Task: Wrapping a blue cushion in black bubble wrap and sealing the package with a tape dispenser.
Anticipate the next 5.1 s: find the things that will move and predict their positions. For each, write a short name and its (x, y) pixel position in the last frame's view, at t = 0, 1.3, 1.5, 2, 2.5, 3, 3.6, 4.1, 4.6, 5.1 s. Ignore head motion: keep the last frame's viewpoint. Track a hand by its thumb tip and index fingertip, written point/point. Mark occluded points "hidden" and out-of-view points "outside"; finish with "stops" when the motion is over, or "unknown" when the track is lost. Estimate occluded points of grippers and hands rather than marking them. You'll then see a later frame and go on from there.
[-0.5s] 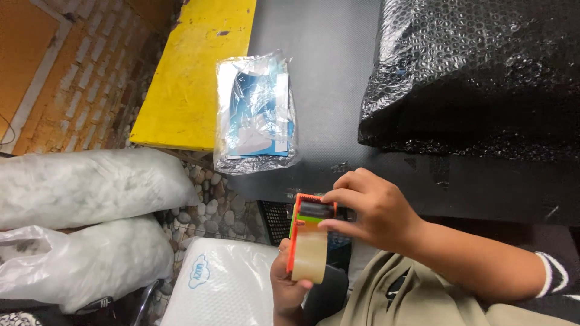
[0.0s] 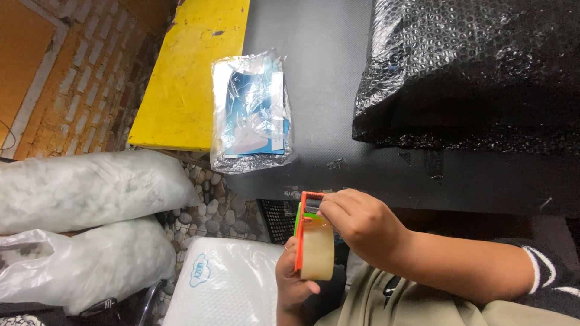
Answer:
orange and green tape dispenser: (314, 237) (522, 220) (538, 210) (517, 260) (374, 305) (267, 239) (293, 249) (291, 251) (294, 253) (296, 252)
strip of clear tape: hidden outside outside (547, 201) (433, 222) (396, 223) (380, 207) (383, 203) stops
left hand: (318, 289)/(316, 264) (559, 270)/(500, 259) (573, 257)/(515, 253) (557, 322)/(491, 308) outside/(382, 324) (286, 266)/(284, 258) (301, 284)/(296, 255) (298, 288)/(294, 265) (299, 294)/(295, 274) (301, 293)/(296, 265)
right hand: (324, 208)/(329, 216) outside outside (483, 193)/(516, 187) (428, 224)/(438, 225) (395, 220)/(399, 225) (387, 212)/(391, 214) (390, 205)/(391, 199) (390, 205)/(386, 192) (392, 217)/(393, 214)

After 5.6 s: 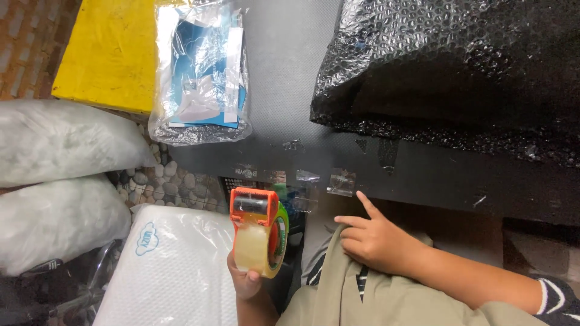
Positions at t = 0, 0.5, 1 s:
left hand: (254, 273)/(253, 239) (260, 277)/(265, 242) (259, 274)/(263, 240)
right hand: (345, 239)/(357, 248) (340, 220)/(328, 201) (347, 226)/(337, 213)

